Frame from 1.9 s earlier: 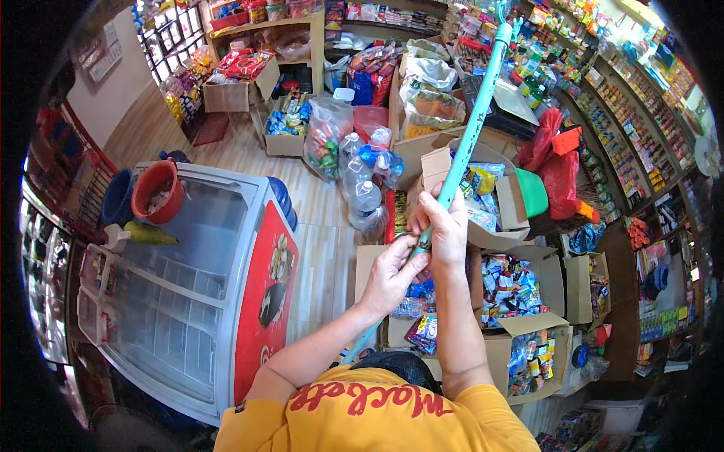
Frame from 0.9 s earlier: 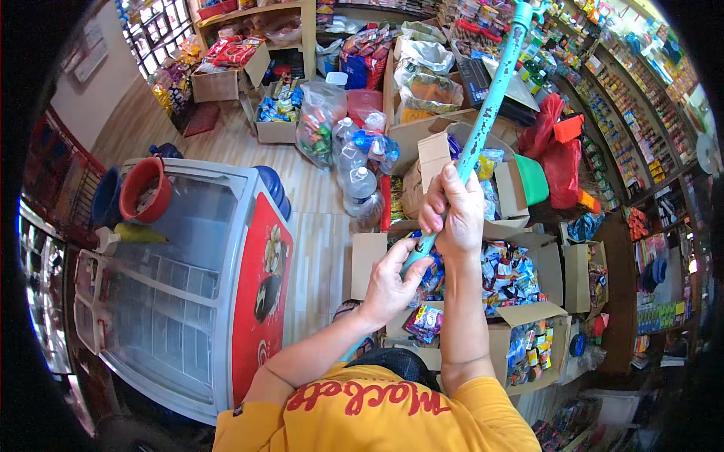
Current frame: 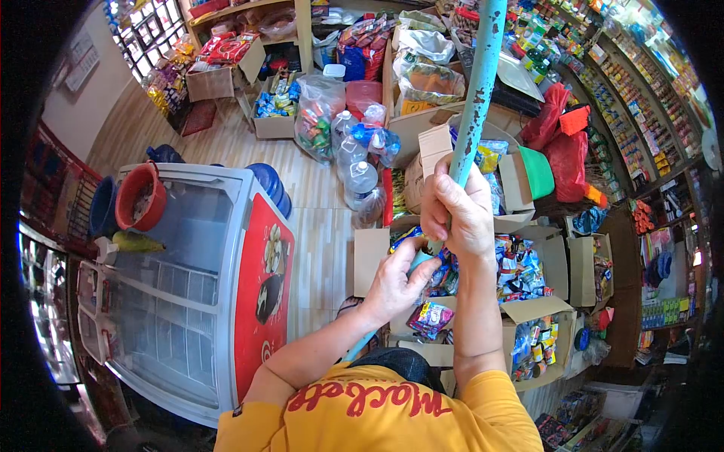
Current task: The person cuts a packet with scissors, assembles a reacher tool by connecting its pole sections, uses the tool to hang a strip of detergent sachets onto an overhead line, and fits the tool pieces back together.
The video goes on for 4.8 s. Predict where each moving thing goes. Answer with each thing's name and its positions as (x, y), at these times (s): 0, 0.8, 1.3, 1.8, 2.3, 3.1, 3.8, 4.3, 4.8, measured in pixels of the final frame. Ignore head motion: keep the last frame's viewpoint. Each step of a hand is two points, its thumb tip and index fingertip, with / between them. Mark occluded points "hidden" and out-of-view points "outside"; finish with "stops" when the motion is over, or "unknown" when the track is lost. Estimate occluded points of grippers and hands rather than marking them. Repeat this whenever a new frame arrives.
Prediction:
turquoise pole section with forked hook: (481, 90) (468, 89) (488, 99) (524, 115) (480, 103) (473, 126) (508, 182) (558, 230) (466, 215)
plain turquoise pole section: (387, 305) (384, 311) (383, 308) (383, 316) (380, 314) (369, 312) (380, 304) (365, 289) (392, 283)
left hand: (435, 262)/(427, 241) (435, 260)/(432, 253) (431, 259)/(430, 247) (433, 270)/(432, 260) (410, 253)/(417, 266) (398, 249)/(408, 249) (400, 287)/(407, 283) (406, 286)/(405, 264) (428, 287)/(428, 276)
right hand: (442, 174)/(439, 178) (434, 185)/(435, 190) (458, 164)/(452, 173) (466, 179)/(463, 185) (446, 179)/(438, 167) (443, 177)/(433, 161) (460, 208)/(479, 182) (496, 252)/(519, 230) (473, 315)/(480, 290)

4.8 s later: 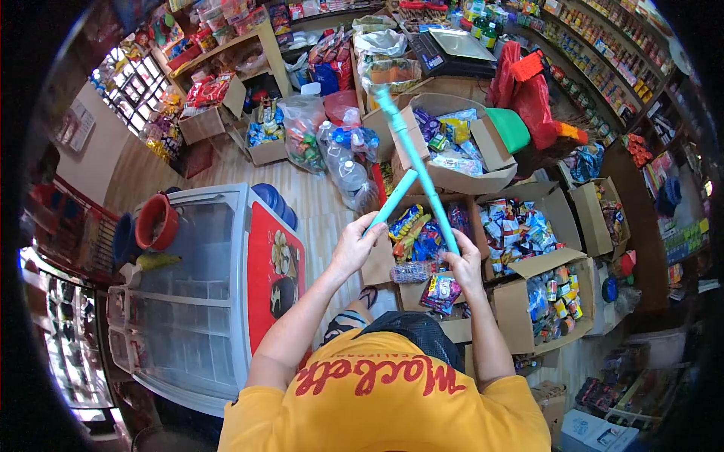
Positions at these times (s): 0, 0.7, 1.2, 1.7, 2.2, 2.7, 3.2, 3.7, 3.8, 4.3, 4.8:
turquoise pole section with forked hook: (420, 167) (451, 168) (453, 128) (448, 131) (443, 133) (456, 148) (462, 163) stops
plain turquoise pole section: (362, 237) (366, 226) (403, 157) (434, 149) (443, 150) (449, 157) (455, 171) stops
pink Calla detergent sachet strip: (441, 293) (441, 293) (441, 293) (441, 293) (441, 293) (441, 293) (441, 293) (441, 290) (436, 294) (438, 307) (414, 299)
left hand: (383, 226)/(386, 219) (369, 223)/(374, 221) (404, 157)/(410, 145) (428, 147)/(433, 136) (433, 160)/(432, 167) (444, 160)/(439, 161) (394, 239)/(394, 239) (374, 315)/(372, 314) (375, 315)/(374, 312) (421, 302)/(428, 290) (411, 282)/(414, 286)
right hand: (447, 255)/(449, 230) (435, 216)/(438, 211) (440, 169)/(444, 166) (430, 168)/(440, 164) (432, 164)/(436, 160) (459, 169)/(467, 168) (440, 314)/(441, 312) (455, 279)/(462, 282) (451, 275)/(457, 278) (440, 303)/(439, 307) (435, 293)/(437, 292)

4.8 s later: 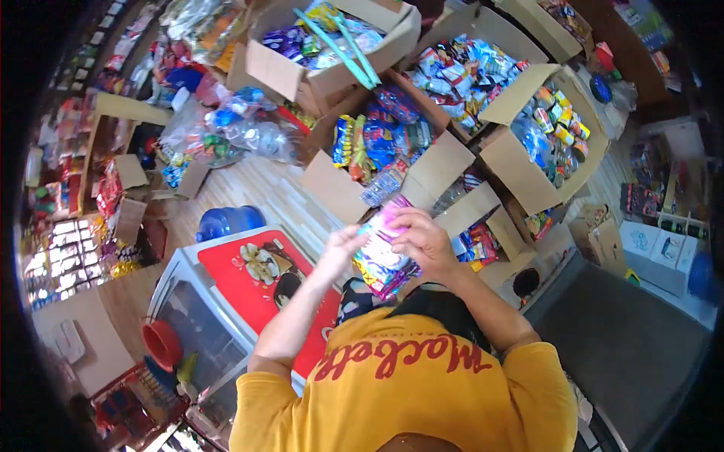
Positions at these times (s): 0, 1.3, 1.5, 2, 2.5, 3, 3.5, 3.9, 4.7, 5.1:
pink Calla detergent sachet strip: (387, 247) (321, 296) (323, 302) (321, 298) (322, 297) (312, 296) (324, 286) (308, 293) (312, 279) (272, 289)
left hand: (368, 237)/(374, 237) (316, 264)/(311, 266) (324, 278)/(313, 278) (323, 262)/(317, 257) (327, 264)/(321, 258) (320, 255)/(313, 253) (326, 253)/(324, 241) (311, 300)/(311, 260) (313, 335)/(292, 267) (278, 330)/(215, 244)
right hand: (396, 249)/(398, 244) (330, 311)/(318, 294) (337, 320)/(344, 309) (334, 313)/(332, 298) (327, 331)/(337, 313) (309, 331)/(312, 307) (333, 329)/(343, 317) (318, 313)/(289, 299) (341, 310)/(340, 299) (235, 303)/(239, 279)

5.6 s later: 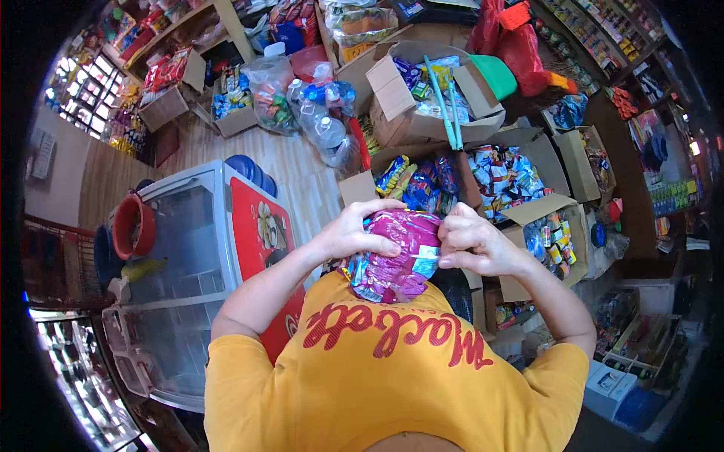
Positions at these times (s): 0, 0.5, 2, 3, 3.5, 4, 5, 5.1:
pink Calla detergent sachet strip: (394, 254) (389, 244) (396, 230) (358, 224) (360, 211) (314, 202) (358, 230) (361, 225)
left hand: (396, 252)/(403, 211) (401, 233)/(397, 200) (405, 253)/(392, 192) (323, 237)/(339, 216) (336, 219)/(348, 205) (291, 222)/(298, 200) (361, 249)/(320, 190) (366, 244)/(324, 183)
right hand: (444, 271)/(451, 259) (423, 265)/(416, 229) (426, 197)/(424, 205) (500, 248)/(508, 253) (496, 205)/(487, 220) (534, 205)/(532, 205) (396, 253)/(412, 248) (399, 248)/(417, 247)

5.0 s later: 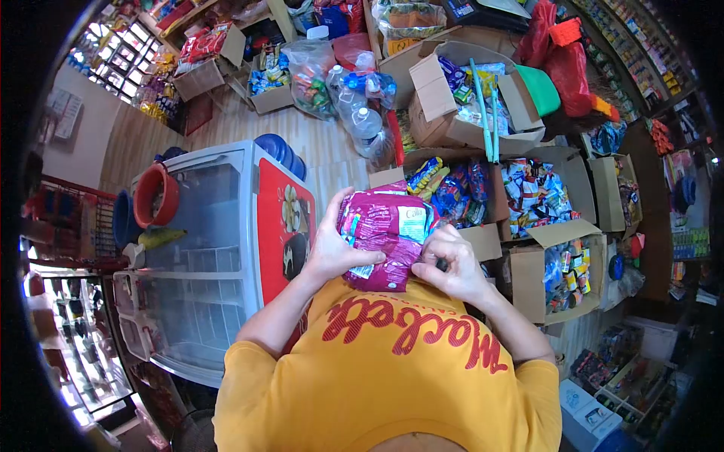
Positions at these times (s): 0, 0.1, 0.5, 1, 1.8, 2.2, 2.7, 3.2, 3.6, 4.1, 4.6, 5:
pink Calla detergent sachet strip: (385, 238) (388, 235) (388, 233) (389, 241) (381, 243) (387, 247) (378, 230) (371, 232) (387, 237) (365, 238) stops
clear plastic wrapper: hidden hidden hidden hidden (432, 246) (406, 219) (434, 209) (456, 231) (403, 197) hidden hidden hidden
left hand: (384, 258)/(351, 191) (391, 255)/(356, 186) (386, 257)/(357, 179) (386, 266)/(362, 192) (364, 242)/(366, 213) (387, 254)/(396, 234) (359, 226)/(374, 225) (368, 230)/(374, 228) (377, 232)/(378, 215) (362, 225)/(366, 231) (356, 227)/(363, 238) (361, 231)/(364, 242)
right hand: (418, 267)/(436, 265) (423, 263)/(440, 265) (416, 266)/(431, 271) (433, 247)/(439, 263) (513, 241)/(492, 255) (426, 213)/(420, 222) (451, 207)/(451, 201) (470, 213)/(471, 220) (411, 171)/(410, 176) (358, 213)/(358, 222) (357, 225)/(357, 222) (355, 239)/(350, 226)

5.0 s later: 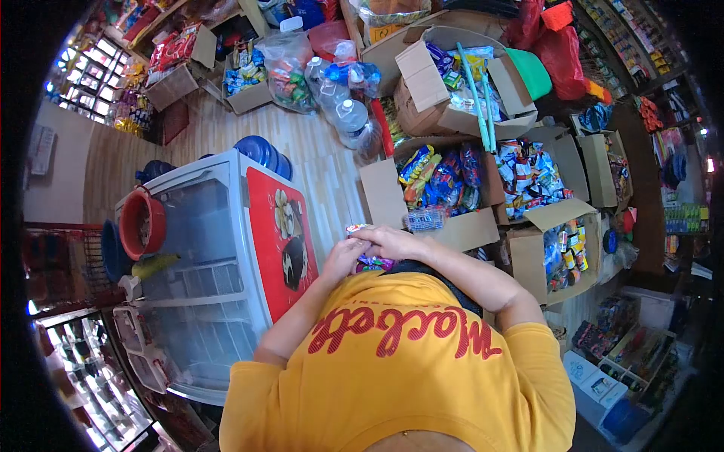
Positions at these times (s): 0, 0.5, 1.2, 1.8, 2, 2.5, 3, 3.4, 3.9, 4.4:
turquoise pole section with forked hook: (490, 113) (490, 113) (490, 113) (490, 113) (490, 113) (490, 113) (490, 113) (490, 113) (492, 97) (497, 108)
pink Calla detergent sachet strip: (370, 251) (369, 245) (384, 269) (376, 282) (370, 282) (378, 276) (401, 205) (391, 121) (359, 188) (348, 203)
left hand: (366, 241)/(370, 250) (372, 253)/(368, 247) (380, 286)/(378, 279) (372, 305)/(370, 295) (369, 305)/(367, 296) (379, 300)/(378, 293) (385, 226)/(382, 219) (377, 189)/(354, 142) (356, 222)/(354, 202) (349, 227)/(347, 216)
right hand: (362, 250)/(354, 237) (470, 234)/(461, 248) (424, 326)/(419, 328) (453, 275)/(456, 277) (451, 263)/(451, 268) (432, 259)/(431, 263) (409, 196)/(407, 179) (424, 108)/(436, 76) (481, 120)/(483, 126) (500, 138)/(501, 142)

